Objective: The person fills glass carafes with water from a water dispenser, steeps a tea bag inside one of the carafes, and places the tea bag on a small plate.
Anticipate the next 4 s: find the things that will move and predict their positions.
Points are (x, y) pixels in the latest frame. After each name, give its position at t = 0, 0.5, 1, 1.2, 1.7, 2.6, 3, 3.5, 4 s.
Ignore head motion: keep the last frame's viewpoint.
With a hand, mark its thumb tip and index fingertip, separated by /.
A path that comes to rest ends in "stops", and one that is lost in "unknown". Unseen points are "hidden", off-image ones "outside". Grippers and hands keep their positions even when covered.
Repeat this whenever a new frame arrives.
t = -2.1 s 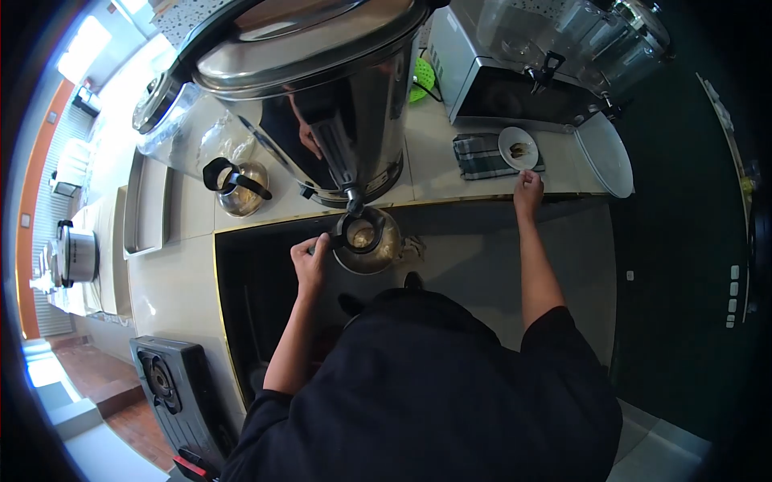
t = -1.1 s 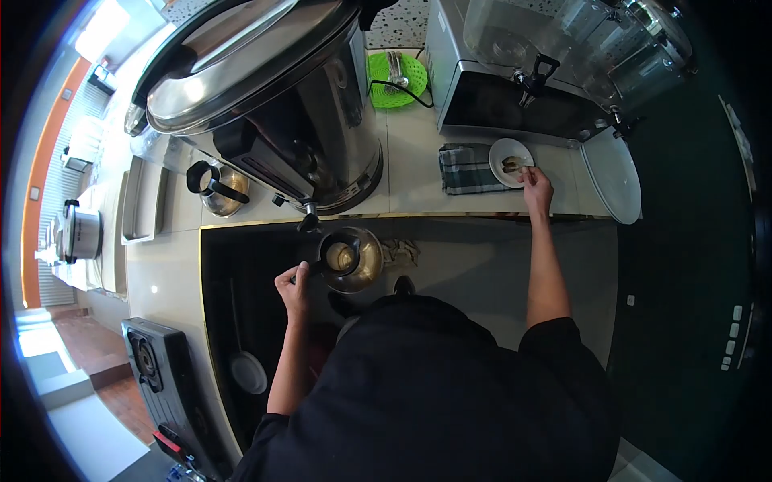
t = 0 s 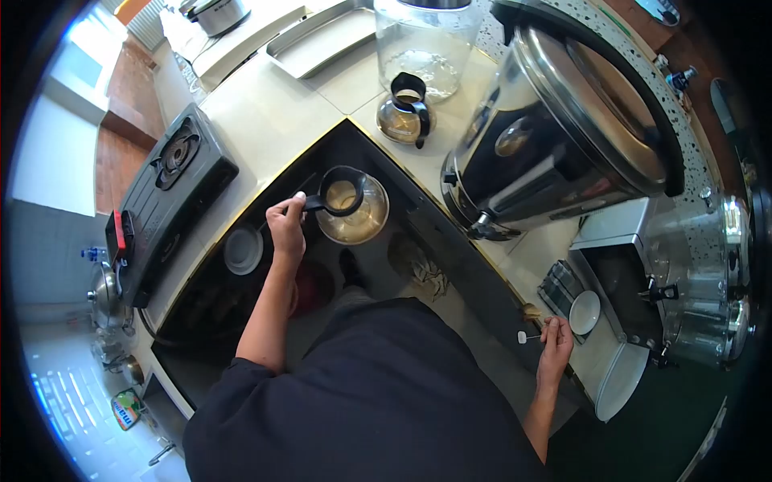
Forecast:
glass carafe with black handle: (350, 205) (293, 138) (286, 125) stops
tea bag with string: (532, 313) (449, 268) (344, 146) (314, 105) (265, 72) (261, 101) (258, 99) (265, 109) (259, 106)
left hand: (300, 194)/(305, 213) (243, 130)/(246, 143) (238, 113)/(248, 121) (237, 113)/(247, 122) (240, 112)/(251, 126) (247, 97)/(246, 86) (248, 97)/(250, 95) (227, 100)/(225, 87) (229, 150)/(228, 141)
right hand: (556, 318)/(546, 321) (476, 272)/(467, 279) (362, 136)/(355, 148) (326, 94)/(320, 104) (271, 57)/(269, 67) (250, 89)/(256, 98) (252, 80)/(261, 81) (266, 96)/(270, 97) (255, 93)/(259, 93)

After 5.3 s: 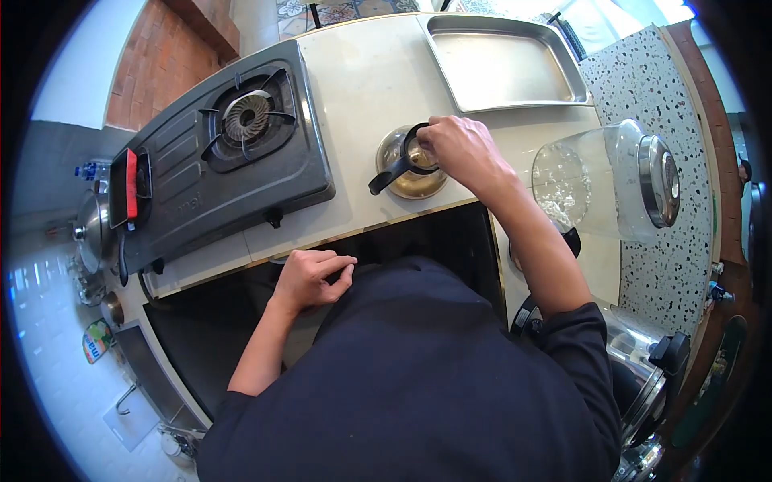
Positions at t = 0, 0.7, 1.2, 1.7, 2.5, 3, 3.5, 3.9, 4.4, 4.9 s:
left hand: (347, 268)/(351, 264) (304, 366)/(306, 361) (309, 333)/(318, 326) (321, 309)/(323, 299) (322, 305)/(319, 294) (322, 304)/(317, 291) (322, 300)/(318, 289) (323, 295)/(317, 286) stops

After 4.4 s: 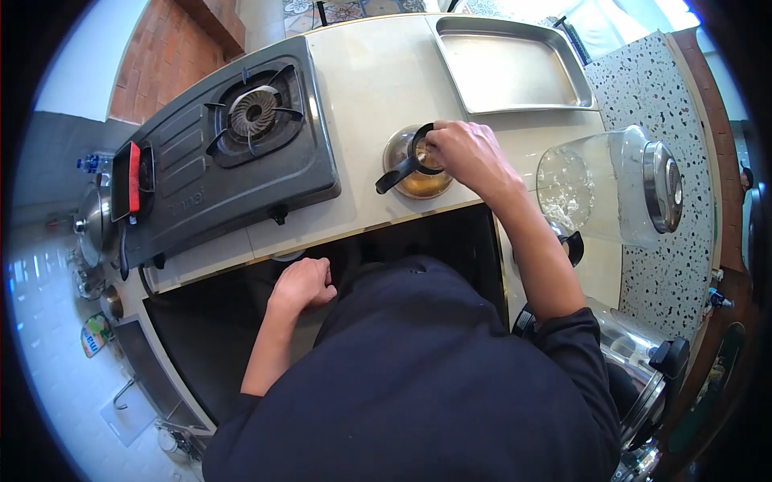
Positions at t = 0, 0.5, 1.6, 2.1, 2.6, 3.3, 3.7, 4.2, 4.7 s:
left hand: (327, 291)/(321, 283) (328, 290)/(322, 283) (333, 289)/(327, 282) (337, 284)/(332, 276) (340, 279)/(335, 269) (350, 269)/(349, 259) (349, 270)/(343, 264) stops
right hand: (437, 146)/(441, 147) (443, 144)/(441, 147) (437, 149)/(442, 147) (447, 147)/(448, 150) (447, 147)/(449, 150) (441, 152)/(443, 154) (439, 143)/(443, 144) (446, 137)/(451, 138) (456, 134)/(459, 137)

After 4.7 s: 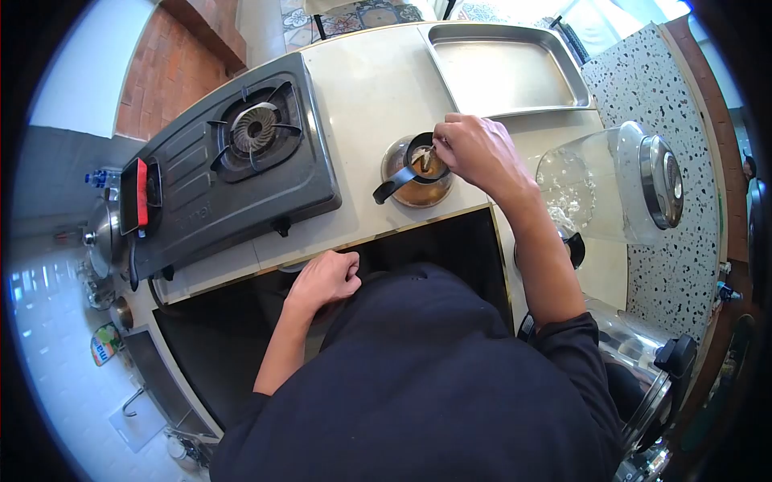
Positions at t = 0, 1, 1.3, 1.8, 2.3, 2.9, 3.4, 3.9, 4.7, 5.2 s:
right hand: (446, 143)/(450, 145) (432, 161)/(438, 160) (439, 147)/(446, 146) (433, 152)/(440, 151) (429, 160)/(435, 158) (437, 157)/(442, 159) (431, 157)/(436, 156) (439, 144)/(446, 147) (432, 152)/(435, 150) (435, 144)/(441, 144)

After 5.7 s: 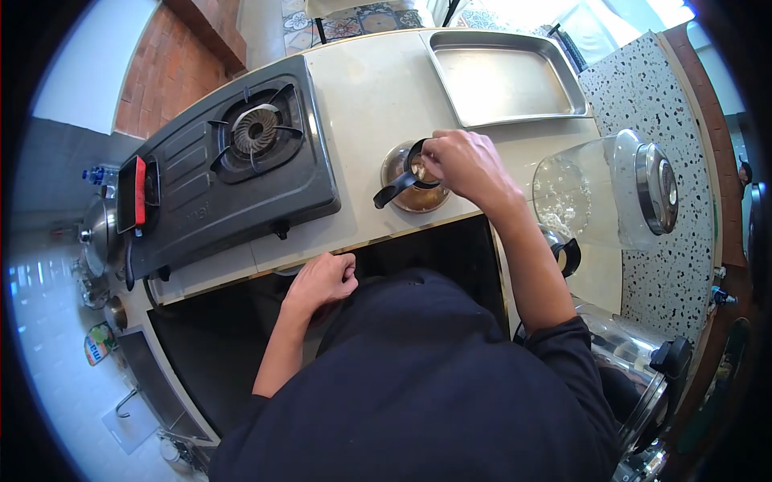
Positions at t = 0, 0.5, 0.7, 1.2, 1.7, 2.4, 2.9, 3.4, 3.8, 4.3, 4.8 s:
right hand: (430, 157)/(436, 158) (428, 168)/(432, 168) (435, 155)/(437, 153) (433, 163)/(439, 161) (430, 167)/(436, 166) (429, 167)/(430, 168) (433, 158)/(435, 154) (430, 167)/(435, 168) (453, 145)/(458, 145) (445, 149)/(450, 148) (445, 152)/(450, 149)

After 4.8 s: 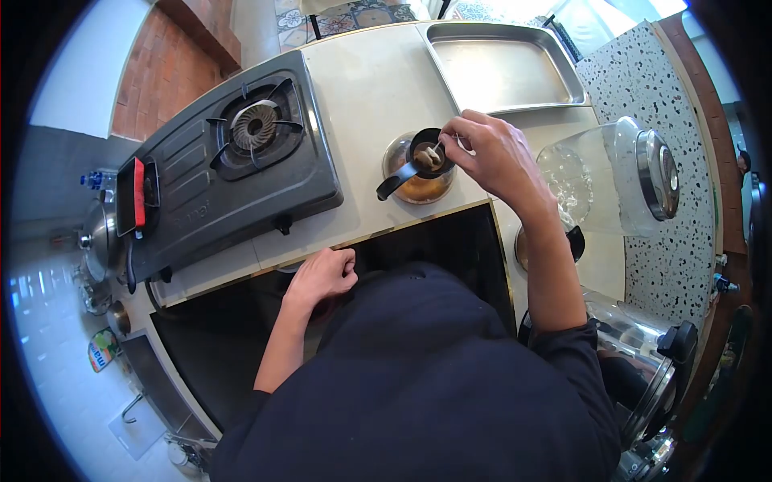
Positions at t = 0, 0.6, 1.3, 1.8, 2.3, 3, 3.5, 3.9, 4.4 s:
tea bag with string: (431, 157) (430, 156) (433, 156) (434, 155) (434, 151) (532, 224) (537, 470) (544, 470) (555, 432)
left hand: (349, 273)/(342, 270) (348, 273)/(341, 270) (350, 273)/(344, 269) (355, 271)/(348, 268) (368, 263)/(360, 259) (380, 286)/(373, 278) (407, 356)/(406, 346) (386, 368)/(384, 357) (370, 359)/(364, 349)
right hand: (449, 140)/(453, 137) (451, 139)/(455, 137) (458, 140)/(461, 137) (459, 140)/(461, 138) (456, 140)/(461, 140) (554, 228)/(550, 223) (548, 467)/(550, 465) (551, 474)/(550, 473) (564, 442)/(563, 441)

